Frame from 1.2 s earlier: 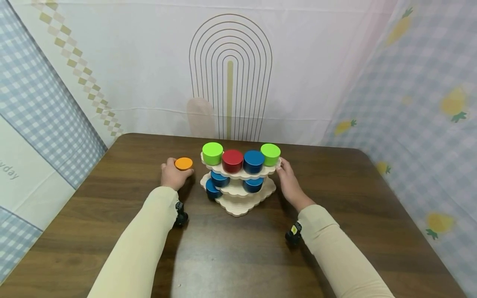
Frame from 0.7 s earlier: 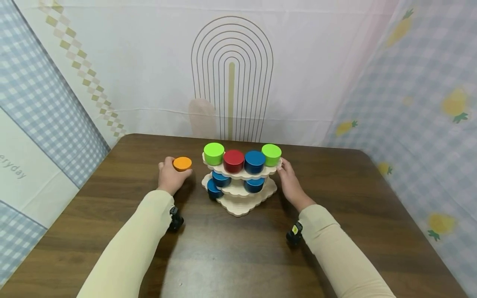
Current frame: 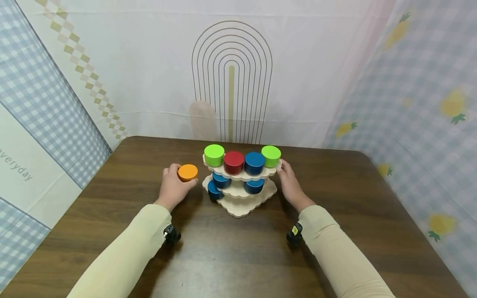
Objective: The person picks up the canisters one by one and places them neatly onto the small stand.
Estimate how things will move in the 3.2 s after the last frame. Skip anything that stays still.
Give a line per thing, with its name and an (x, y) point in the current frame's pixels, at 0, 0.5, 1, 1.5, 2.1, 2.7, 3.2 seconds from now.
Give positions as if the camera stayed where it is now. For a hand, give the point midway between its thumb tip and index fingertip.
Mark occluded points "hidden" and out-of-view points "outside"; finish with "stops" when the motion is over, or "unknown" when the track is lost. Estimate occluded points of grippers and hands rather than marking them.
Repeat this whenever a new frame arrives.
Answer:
orange canister: (188, 173) (197, 182) (208, 193) (218, 202) (229, 204) (234, 205) (238, 202)
left hand: (191, 174) (201, 184) (211, 194) (221, 203) (232, 205) (237, 207) (238, 203)

